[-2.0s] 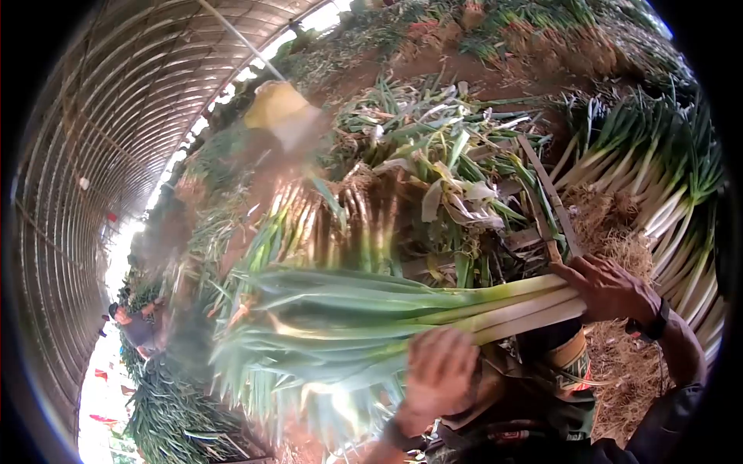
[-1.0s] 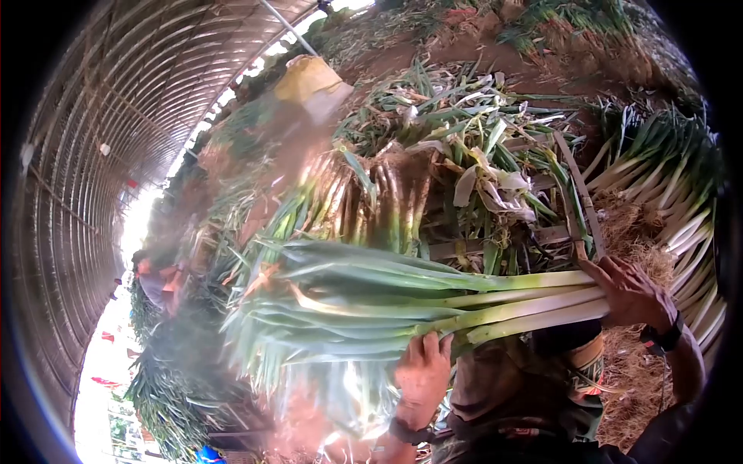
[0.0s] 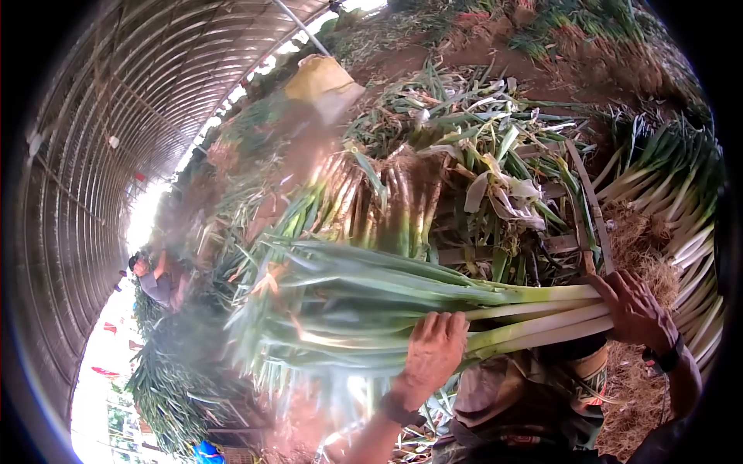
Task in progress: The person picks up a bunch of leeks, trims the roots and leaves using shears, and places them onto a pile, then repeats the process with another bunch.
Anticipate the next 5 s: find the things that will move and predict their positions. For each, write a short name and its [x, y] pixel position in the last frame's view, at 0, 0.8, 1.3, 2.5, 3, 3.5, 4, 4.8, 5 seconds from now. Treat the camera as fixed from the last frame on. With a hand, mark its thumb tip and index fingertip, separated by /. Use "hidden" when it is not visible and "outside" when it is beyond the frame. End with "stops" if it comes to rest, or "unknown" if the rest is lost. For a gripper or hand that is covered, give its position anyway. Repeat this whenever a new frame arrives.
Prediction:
bunch of peeled leeks: [447, 313] [457, 311] [454, 307] [454, 315] [501, 311] [616, 292] [652, 92] hidden hidden
left hand: [461, 327]/[457, 327] [442, 325]/[436, 322] [451, 315]/[454, 302] [294, 226]/[288, 209] [437, 234]/[431, 214] [583, 311]/[587, 307] [643, 167]/[639, 158] [557, 231]/[543, 207] [492, 268]/[481, 244]
right hand: [608, 325]/[598, 275] [607, 337]/[598, 275] [604, 322]/[599, 273] [610, 321]/[597, 273] [611, 317]/[596, 272] [618, 289]/[612, 263] [680, 277]/[705, 210] [691, 277]/[700, 286] [691, 263]/[697, 275]

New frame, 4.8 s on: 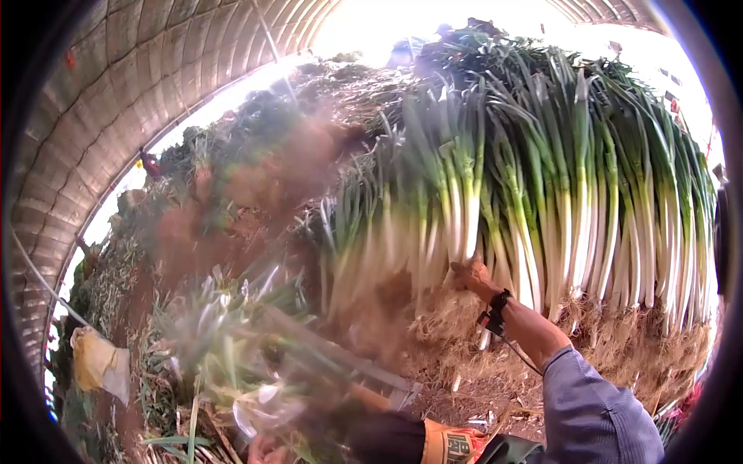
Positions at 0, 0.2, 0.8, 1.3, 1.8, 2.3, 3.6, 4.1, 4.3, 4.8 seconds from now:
bunch of peeled leeks: [460, 186] [465, 191] [441, 222] stops
metal trimming tool with hose: hidden hidden [313, 438] [317, 426] [241, 432] [257, 440] [247, 449] [250, 438] [254, 436] [258, 433]
left hand: [281, 446]/[263, 430] outside outside outside [181, 437]/[169, 419] outside outside outside/[236, 460] outside/[241, 459] outside/[234, 463]
right hand: [452, 274]/[468, 261] [441, 265]/[458, 256] [381, 336]/[385, 335] [340, 436]/[324, 415] [260, 439]/[258, 427] [276, 445]/[268, 432] outside/[274, 441] [280, 463]/[273, 431] [279, 459]/[276, 428] [283, 456]/[277, 423]

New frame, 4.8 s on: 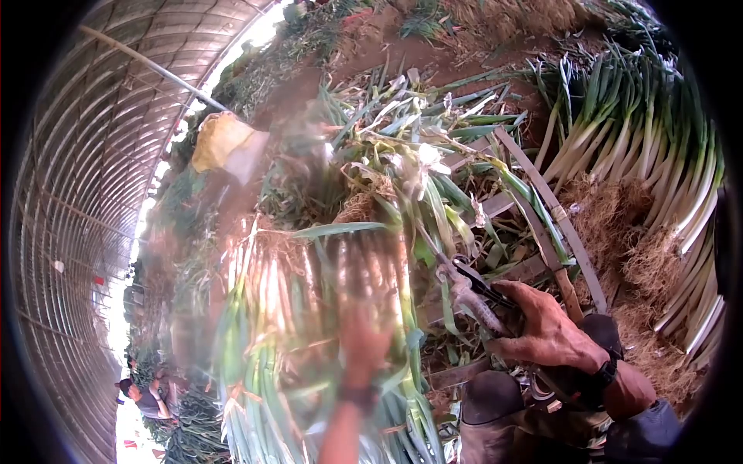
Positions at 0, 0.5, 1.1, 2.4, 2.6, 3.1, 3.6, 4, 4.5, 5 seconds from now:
metal trimming tool with hose: [474, 295] [467, 306] [468, 310] [452, 335] [452, 341] [474, 386] [498, 376] [495, 393] [490, 395] [499, 393]
single leek: [406, 311] [406, 311] [406, 311] [406, 311] [406, 311] [404, 339] [431, 325] [423, 341] [446, 343] [443, 353]
left hand: [392, 322]/[363, 297] [370, 340]/[348, 312] [349, 358]/[315, 344] [343, 338]/[325, 327] [404, 351]/[380, 330] [413, 372]/[400, 363] [445, 343]/[424, 329] [414, 385]/[409, 382] [477, 376]/[470, 371] [454, 422]/[453, 410]
right hand: [497, 350]/[499, 287] [490, 357]/[492, 294] [495, 359]/[498, 298] [479, 370]/[477, 332] [476, 378]/[478, 342] [517, 413]/[515, 372] [521, 407]/[519, 370] [519, 422]/[520, 379] [515, 421]/[522, 384] [520, 418]/[524, 374]

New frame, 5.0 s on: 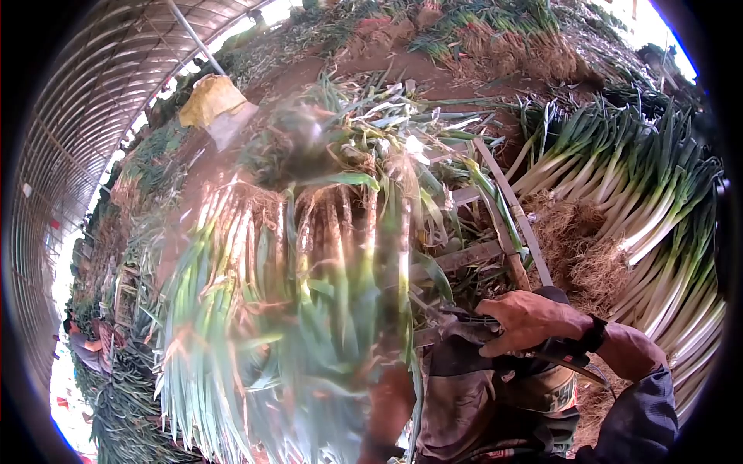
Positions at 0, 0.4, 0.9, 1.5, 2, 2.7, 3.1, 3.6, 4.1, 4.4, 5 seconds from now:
metal trimming tool with hose: [467, 325] [464, 329] [465, 329] [463, 327] [462, 322] [435, 257] [428, 232] [481, 289] [430, 313] [429, 299] [430, 320]
single leek: [405, 307] [396, 312] [403, 311] [409, 305] [406, 302] [407, 284] [411, 274] [424, 282] [443, 257] stops
left hand: [410, 382]/[409, 369] [421, 368]/[419, 358] [405, 331]/[396, 325] [417, 314]/[404, 305] [417, 311]/[406, 305] [416, 297]/[402, 296] [415, 300]/[398, 296] [423, 301]/[409, 302] [378, 303]/[364, 294] [386, 306]/[374, 298] [422, 324]/[418, 307]
right hand: [487, 353]/[487, 315] [488, 359]/[486, 319] [488, 362]/[491, 322] [485, 357]/[493, 324] [480, 351]/[487, 316] [454, 286]/[461, 261] [440, 255]/[445, 234] [498, 323]/[505, 290] [456, 342]/[459, 309] [454, 331]/[456, 299] [456, 348]/[453, 314]

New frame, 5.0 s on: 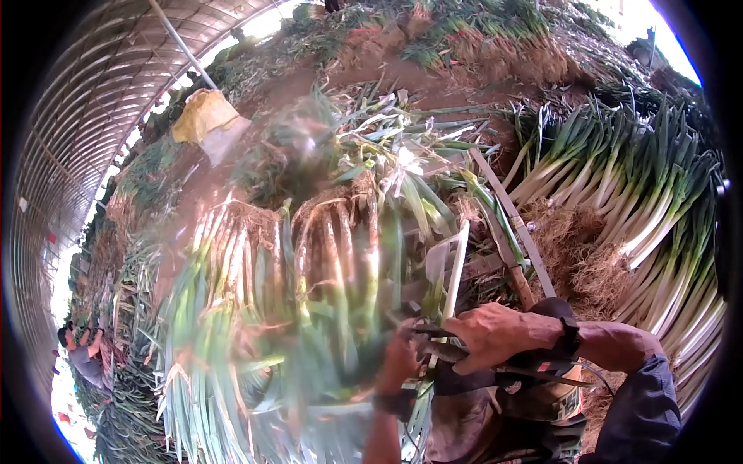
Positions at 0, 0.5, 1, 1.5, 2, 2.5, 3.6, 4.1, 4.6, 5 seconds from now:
metal trimming tool with hose: [434, 342] [422, 316] [405, 268] [399, 236] [433, 300] [419, 338] [442, 343] [440, 347] [428, 328] [405, 296]
single leek: [371, 304] [370, 302] [373, 293] [376, 291] [420, 297] [422, 315] stops
single leek: [341, 304] [341, 304] [341, 304] [341, 304] [341, 304] [341, 304] [384, 297] [381, 302] [377, 306] [377, 308]
left hand: [426, 342]/[421, 325] [380, 320]/[368, 305] [372, 303]/[367, 301] [378, 303]/[368, 303] [431, 331]/[420, 329] [358, 320]/[340, 309] [374, 321]/[365, 317] [361, 316]/[353, 315] [344, 322]/[340, 320] [346, 325]/[347, 325]
right hand: [462, 369]/[458, 334] [438, 338]/[443, 307] [420, 293]/[426, 267] [415, 259]/[416, 237] [461, 327]/[459, 294] [443, 360]/[441, 327] [472, 373]/[472, 338] [464, 373]/[466, 342] [449, 355]/[450, 323] [426, 319]/[432, 292]

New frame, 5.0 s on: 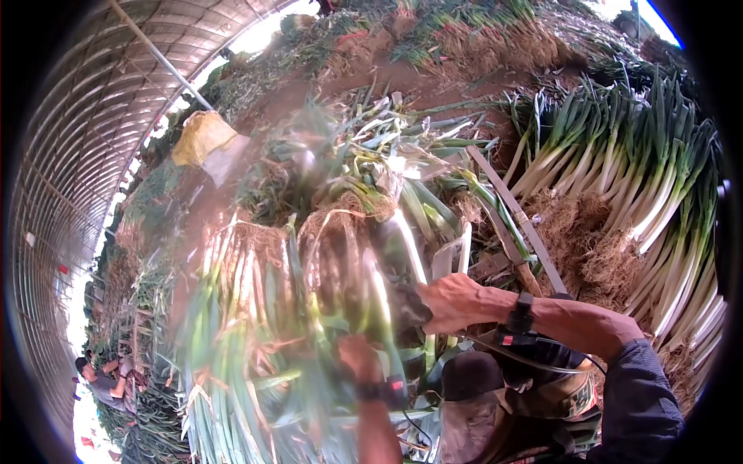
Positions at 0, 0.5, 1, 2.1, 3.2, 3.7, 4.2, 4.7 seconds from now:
metal trimming tool with hose: [410, 306] [390, 271] [410, 293] [425, 349] [382, 285] [366, 267] [379, 274] [396, 285]
single leek: [384, 319] [379, 309] [378, 316] [403, 329] stops
single leek: hidden hidden hidden [354, 299] [359, 310] [361, 307] [366, 309] [377, 308]
left hand: [358, 336]/[359, 336] [331, 315]/[324, 302] [390, 325]/[375, 312] [344, 312]/[337, 309] [373, 323]/[360, 311] [373, 315]/[359, 307] [375, 317]/[360, 314] [387, 320]/[383, 321]
right hand: [433, 327]/[437, 300] [402, 286]/[408, 279] [426, 306]/[424, 292] [450, 363]/[432, 338] [401, 307]/[398, 283] [386, 282]/[386, 267] [397, 284]/[386, 266] [415, 307]/[416, 285]

